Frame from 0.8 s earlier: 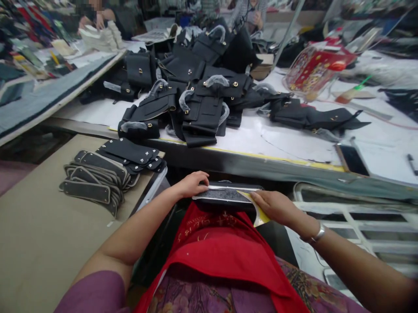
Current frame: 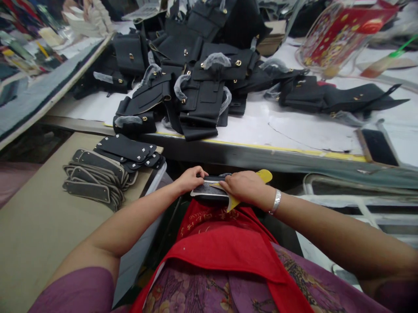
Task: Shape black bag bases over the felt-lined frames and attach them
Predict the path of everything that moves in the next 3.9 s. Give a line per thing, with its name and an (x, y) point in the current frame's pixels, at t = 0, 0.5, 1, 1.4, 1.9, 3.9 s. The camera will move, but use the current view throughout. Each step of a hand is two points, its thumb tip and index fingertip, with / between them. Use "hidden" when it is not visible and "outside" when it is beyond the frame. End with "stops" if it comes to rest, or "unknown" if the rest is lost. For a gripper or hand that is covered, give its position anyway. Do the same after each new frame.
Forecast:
yellow plastic scraper: (236, 197) (262, 200) (242, 236) (213, 230) (197, 216) (195, 201)
black handbag with wrapped handle: (212, 190) (225, 192) (229, 193) (231, 196) (228, 190) (232, 188)
left hand: (203, 183)/(203, 179) (195, 169)/(200, 169) (196, 182)/(199, 178) (190, 183)/(196, 179) (177, 173)/(197, 174) (205, 177)/(206, 171)
right hand: (219, 183)/(230, 185) (256, 180)/(259, 191) (239, 218)/(234, 214) (214, 215)/(215, 217) (201, 208)/(203, 210) (195, 203)/(194, 213)

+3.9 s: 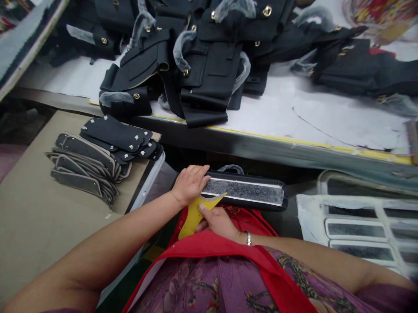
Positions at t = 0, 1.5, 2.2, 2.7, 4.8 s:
yellow plastic scraper: (197, 213) (315, 131) stops
black handbag with wrapped handle: (242, 191) (239, 190) (235, 194) (237, 192) (243, 206)
black studded base panel: (114, 134) (114, 134) (114, 134) (114, 134) (49, 239)
left hand: (210, 176)/(211, 168) (197, 188)/(198, 181) (209, 184)/(207, 179) (204, 208)/(215, 176) (53, 267)/(54, 241)
right hand: (197, 205)/(195, 218) (330, 129)/(332, 144) (300, 215)/(292, 188) (289, 224)/(281, 189) (296, 242)/(306, 208)

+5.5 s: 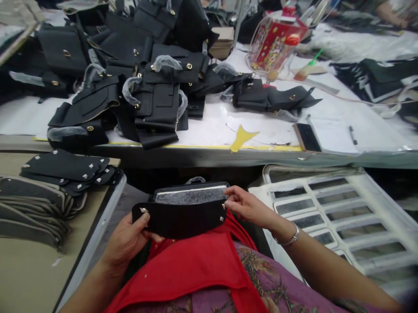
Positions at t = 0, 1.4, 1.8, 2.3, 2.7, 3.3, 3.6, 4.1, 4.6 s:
black studded base panel: (181, 218) (180, 199) (192, 194) (192, 194) (190, 194) (187, 194) (186, 195) (187, 194) (195, 195)
right hand: (224, 202)/(226, 200) (230, 191)/(233, 200) (231, 189)/(236, 197) (231, 190)/(237, 197) (229, 189)/(236, 197) (222, 189)/(234, 199) (221, 189)/(233, 199) (221, 189)/(233, 198) (228, 191)/(236, 197)

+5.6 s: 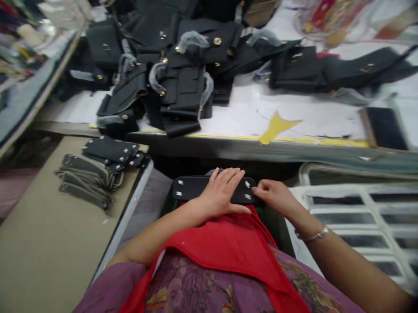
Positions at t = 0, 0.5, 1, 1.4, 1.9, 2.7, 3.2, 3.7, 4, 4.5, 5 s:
black studded base panel: (213, 190) (202, 189) (202, 189) (202, 189) (206, 193) (208, 191) (206, 190) (211, 188) (213, 188) (214, 186) (209, 187)
left hand: (241, 205)/(237, 176) (165, 186)/(165, 191) (170, 184)/(168, 189) (172, 184)/(167, 184) (201, 183)/(196, 175) (200, 179)/(197, 181) (231, 209)/(226, 177) (223, 205)/(219, 176) (222, 202)/(217, 177) (207, 203)/(206, 173) (204, 202)/(200, 177)
right hand: (252, 189)/(259, 196) (184, 198)/(184, 174) (175, 200)/(176, 177) (173, 199)/(174, 176) (209, 179)/(218, 176) (213, 176)/(220, 179) (246, 195)/(243, 183) (246, 189)/(243, 181) (244, 188)/(243, 181) (239, 189)/(240, 171) (216, 195)/(220, 174)

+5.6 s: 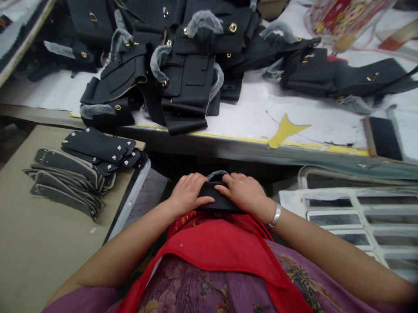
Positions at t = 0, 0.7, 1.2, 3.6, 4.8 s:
black handbag with wrapped handle: (217, 194) (217, 200) (233, 200) (112, 262) (172, 292)
black studded base panel: (217, 197) (217, 200) (233, 200) (82, 286) (170, 285)
left hand: (215, 199)/(208, 183) (245, 192)/(238, 189) (219, 189)/(214, 188) outside/(28, 231) (156, 278)/(169, 248)
right hand: (216, 187)/(223, 183) (249, 203)/(253, 179) (260, 201)/(254, 191) (101, 262)/(117, 220) (165, 242)/(168, 234)

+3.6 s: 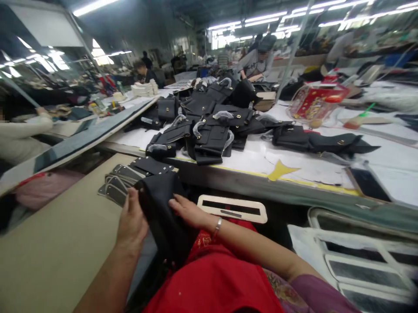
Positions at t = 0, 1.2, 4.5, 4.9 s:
black handbag with wrapped handle: (167, 213) (199, 231) hidden hidden
black studded base panel: (152, 219) (198, 226) hidden hidden
black handbag with gold clasp and loose flaps: (317, 141) (317, 141) (324, 141) (324, 137)
left hand: (130, 190)/(140, 185) (195, 213)/(198, 211) unknown
right hand: (169, 202)/(168, 197) (203, 192)/(200, 199) (286, 123)/(286, 128) (312, 112)/(310, 122)

